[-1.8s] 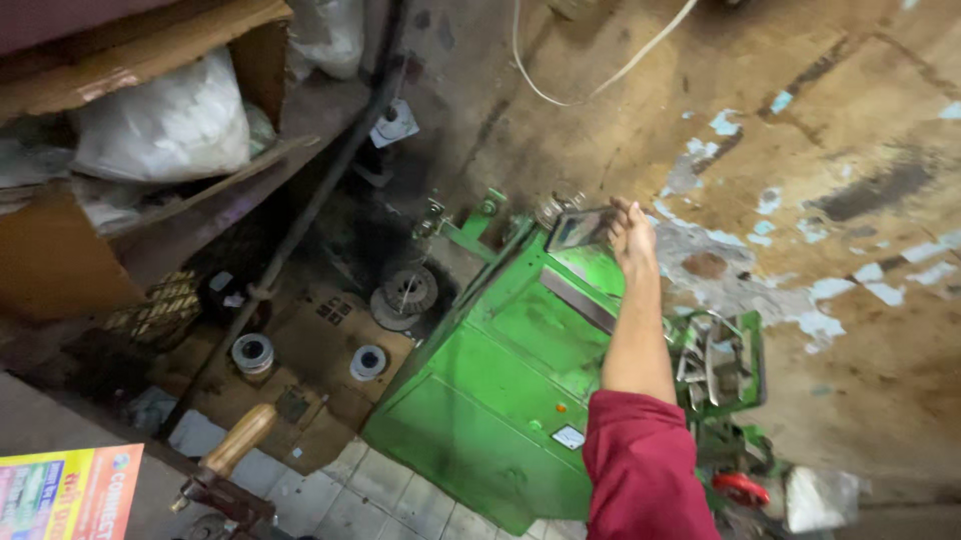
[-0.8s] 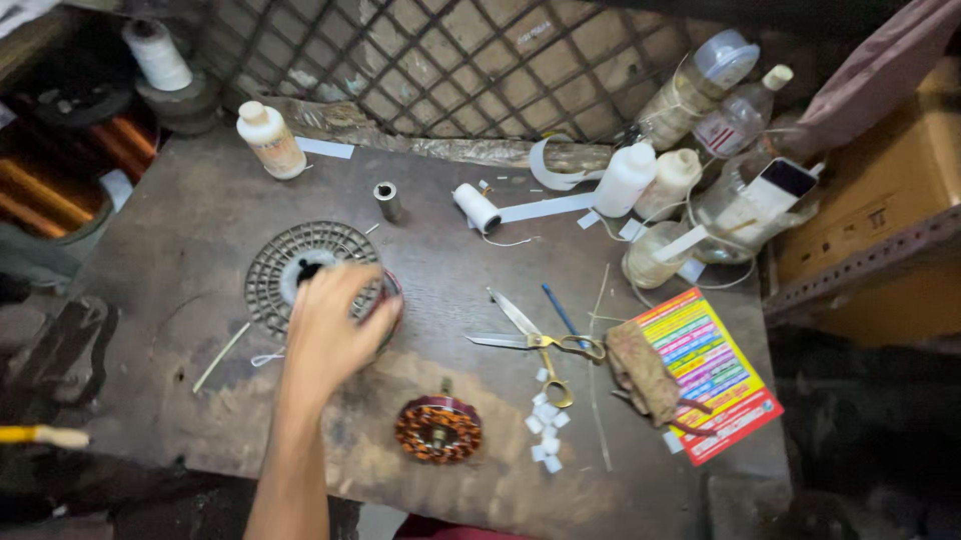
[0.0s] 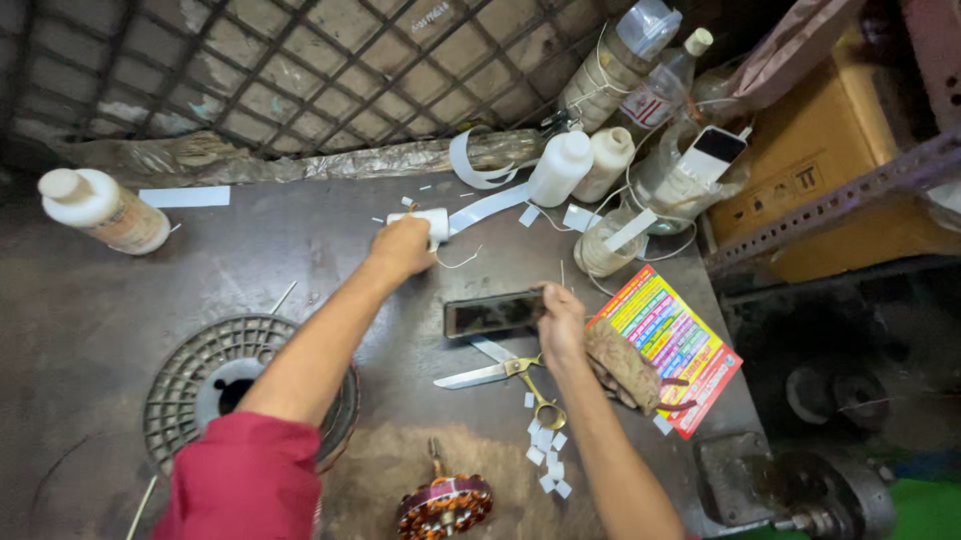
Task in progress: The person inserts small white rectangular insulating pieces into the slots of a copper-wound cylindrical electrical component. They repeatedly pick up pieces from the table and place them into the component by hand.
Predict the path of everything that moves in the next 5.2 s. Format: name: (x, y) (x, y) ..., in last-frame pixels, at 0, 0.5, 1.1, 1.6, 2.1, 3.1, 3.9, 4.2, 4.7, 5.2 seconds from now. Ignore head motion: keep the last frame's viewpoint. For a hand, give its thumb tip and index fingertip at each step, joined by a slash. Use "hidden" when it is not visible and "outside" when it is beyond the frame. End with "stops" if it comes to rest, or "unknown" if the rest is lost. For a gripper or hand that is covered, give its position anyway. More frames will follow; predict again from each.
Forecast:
smartphone: (494, 314) (470, 242) (463, 298) stops
short metal tube: (388, 232) (465, 206) (456, 262) (456, 262) (456, 262) (456, 262) (456, 262) (456, 262) hidden hidden
white thread spool: (422, 225) (431, 194) (412, 294) (412, 294) (412, 294) (412, 294) (412, 294) (412, 294) (412, 294) hidden
left hand: (426, 254)/(420, 244) (486, 215)/(453, 196) (241, 191)/(205, 151) (369, 460)/(325, 392) outside outside outside outside outside outside
right hand: (554, 288)/(541, 287) (512, 221)/(499, 224) outside (376, 537)/(376, 489) (640, 350)/(641, 344) outside outside outside outside outside

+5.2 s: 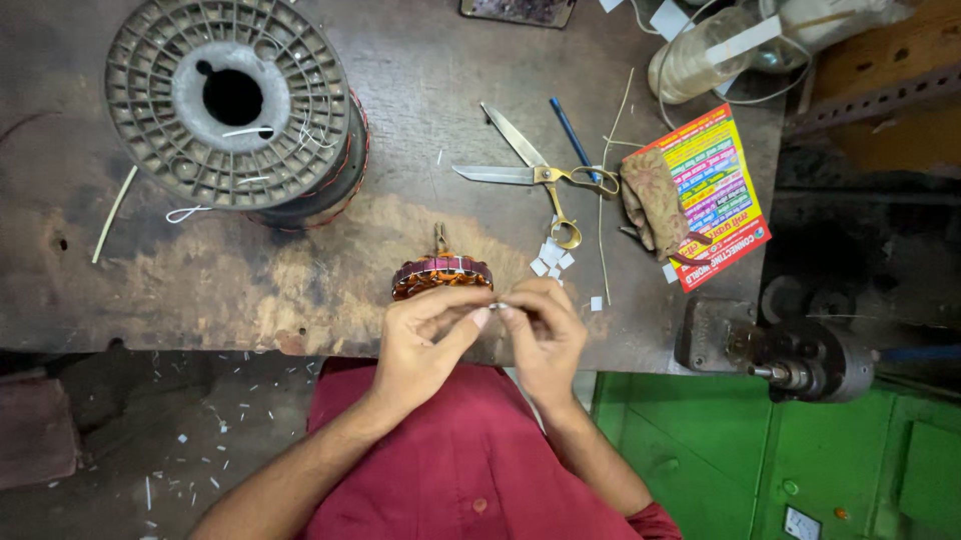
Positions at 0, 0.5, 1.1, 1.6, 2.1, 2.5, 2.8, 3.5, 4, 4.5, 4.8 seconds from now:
copper-wound stator with shaft: (441, 278) (469, 271) (475, 265) (474, 265) (477, 258) (480, 254) stops
small white insulating piece: (497, 306) (492, 292) (498, 280) (496, 284) (508, 287) (503, 280) (505, 283) (517, 269) (516, 269) (509, 261) (508, 259)
left hand: (474, 314)/(477, 285) (463, 283)/(459, 253) (469, 274)/(479, 261) (471, 278)/(481, 265) (476, 274)/(479, 261) (478, 264)/(472, 242) (485, 266)/(488, 257) (498, 266)/(497, 264) (497, 265)/(491, 268) (499, 261)/(485, 269) (492, 258)/(482, 266)
right hand: (507, 306)/(507, 295) (495, 297)/(498, 273) (499, 282)/(499, 266) (502, 285)/(501, 271) (509, 286)/(515, 278) (503, 279)/(508, 267) (504, 279)/(509, 269) (515, 266)/(525, 271) (512, 272)/(526, 273) (506, 267)/(522, 265) (506, 278)/(514, 259)

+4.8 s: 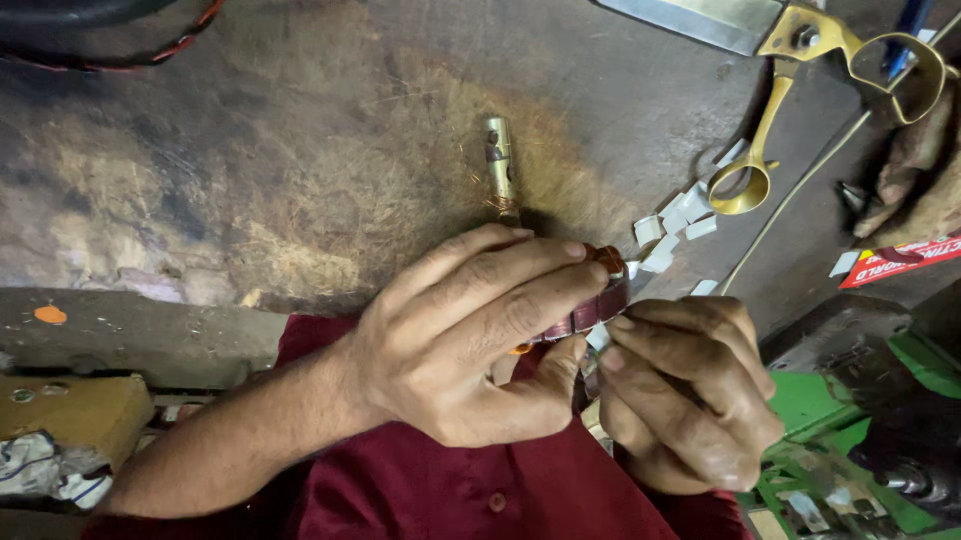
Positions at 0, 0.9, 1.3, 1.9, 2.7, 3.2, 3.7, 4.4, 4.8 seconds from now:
copper-wound stator with shaft: (550, 312) (571, 329) (582, 333) (572, 336) (569, 312) (567, 303) (555, 307) (510, 378) (485, 406)
small white insulating piece: (598, 337) (600, 348) (604, 358) (601, 369) (613, 355) (622, 343) (613, 347) hidden hidden
left hand: (565, 333)/(538, 354) (581, 370)/(539, 368) (582, 380)/(554, 380) (577, 368)/(555, 372) (580, 361)/(599, 316) (571, 375)/(591, 323) (595, 384)/(593, 358) (485, 394)/(502, 382) (476, 432)/(449, 389)
right hand: (580, 380)/(615, 357) (574, 381)/(613, 344) (590, 389)/(616, 367) (607, 389)/(629, 350) (599, 396)/(636, 371) (605, 384)/(652, 350) (609, 367)/(633, 368) (653, 381)/(680, 361) (605, 384)/(630, 364)

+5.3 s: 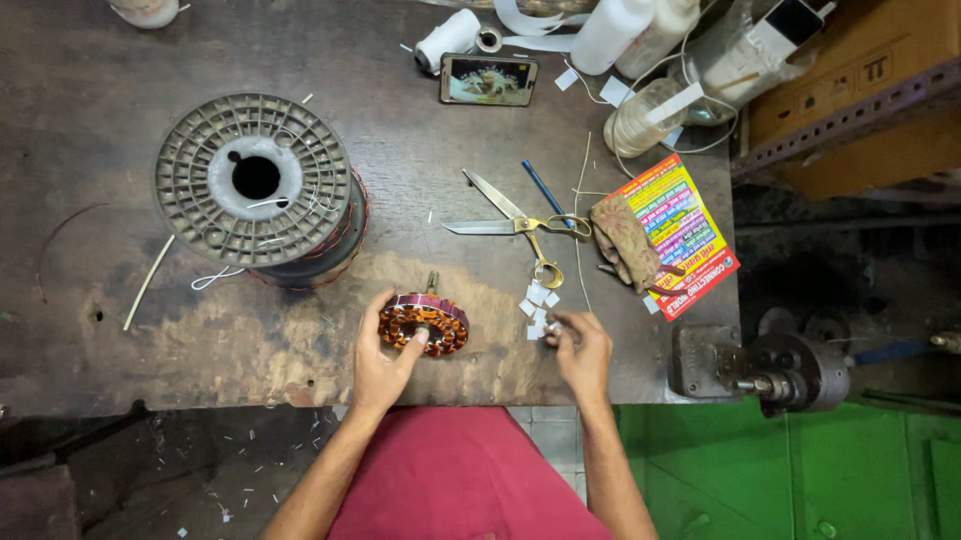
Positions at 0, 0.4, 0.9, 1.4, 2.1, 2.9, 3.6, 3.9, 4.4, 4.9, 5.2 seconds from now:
copper-wound stator with shaft: (423, 322) (430, 329) (427, 328) (427, 328) (427, 328) (427, 328) (438, 299) (447, 297) stops
small white insulating piece: (551, 328) (537, 330) (483, 375) (489, 378) (510, 362) (483, 374) (471, 325) (463, 320) (472, 318) (476, 302) (473, 302)
left hand: (422, 335)/(391, 292) (419, 340)/(392, 295) (471, 384)/(477, 375) (483, 370)/(479, 369) (494, 375)/(509, 359) (474, 374)/(478, 359) (429, 321)/(424, 291) (448, 316)/(432, 292) (441, 307)/(443, 290) (451, 309)/(449, 297) (449, 307)/(448, 297)
right hand: (561, 330)/(555, 316) (539, 331)/(540, 315) (488, 382)/(489, 369) (495, 385)/(495, 372) (512, 374)/(513, 365) (491, 382)/(489, 366) (471, 329)/(473, 314) (466, 321)/(469, 304) (475, 319)/(480, 304) (478, 305)/(483, 297) (475, 302)/(479, 297)

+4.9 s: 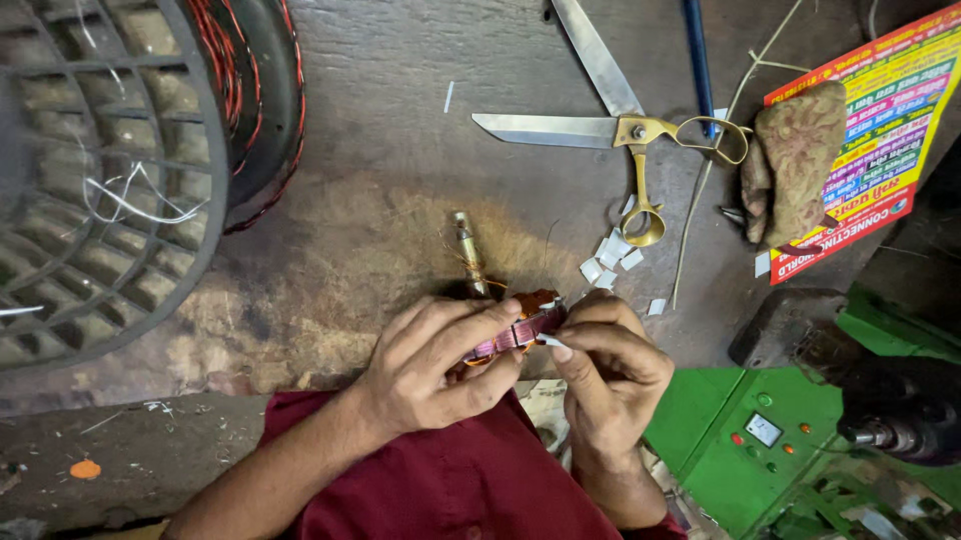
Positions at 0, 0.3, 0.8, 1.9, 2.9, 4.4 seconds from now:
copper-wound stator with shaft: (505, 332) (504, 329) (505, 323) (519, 314) (508, 293) (504, 307)
small white insulating piece: (551, 342) (547, 347) (537, 361) (538, 352) (548, 321) (544, 349)
left hand: (509, 364)/(512, 357) (507, 361)/(508, 356) (516, 354)/(517, 343) (523, 354)/(522, 343) (508, 330)/(512, 325) (521, 346)/(520, 329)
right hand: (555, 347)/(564, 335) (550, 346)/(558, 340) (527, 365)/(542, 374) (537, 346)/(546, 341) (542, 331)/(570, 332) (527, 360)/(549, 336)

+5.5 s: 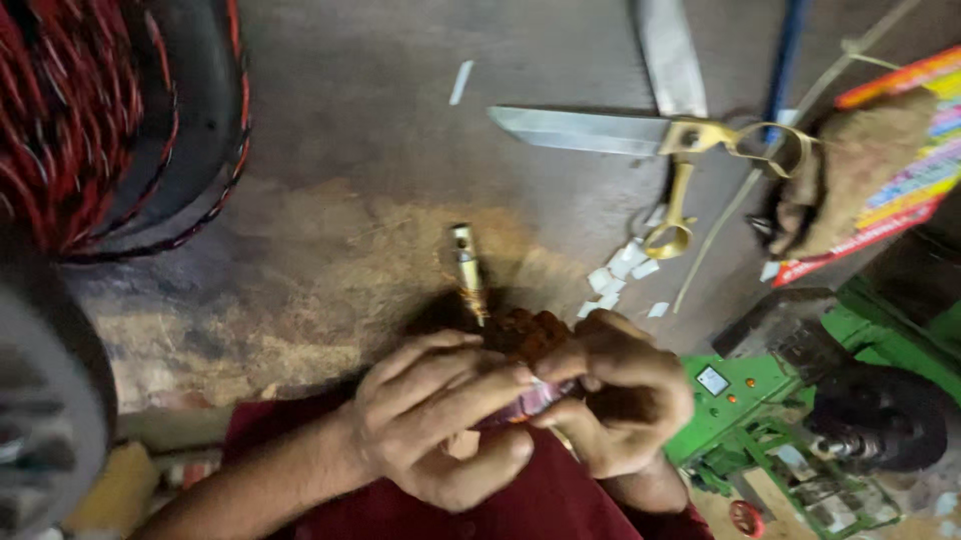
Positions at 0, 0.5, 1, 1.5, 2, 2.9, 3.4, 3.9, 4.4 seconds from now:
copper-wound stator with shaft: (510, 375) (491, 413) (421, 454) (402, 444) outside stops
small white insulating piece: hidden hidden (615, 324) (666, 341) outside outside outside outside outside
left hand: (509, 428)/(513, 434) (457, 468)/(432, 474) (281, 472)/(342, 453) (266, 482)/(288, 445) outside outside outside outside outside
right hand: (533, 421)/(589, 364) (634, 314)/(656, 311) (624, 324)/(630, 311) (664, 344)/(670, 328) outside/(655, 538) outside outside outside outside

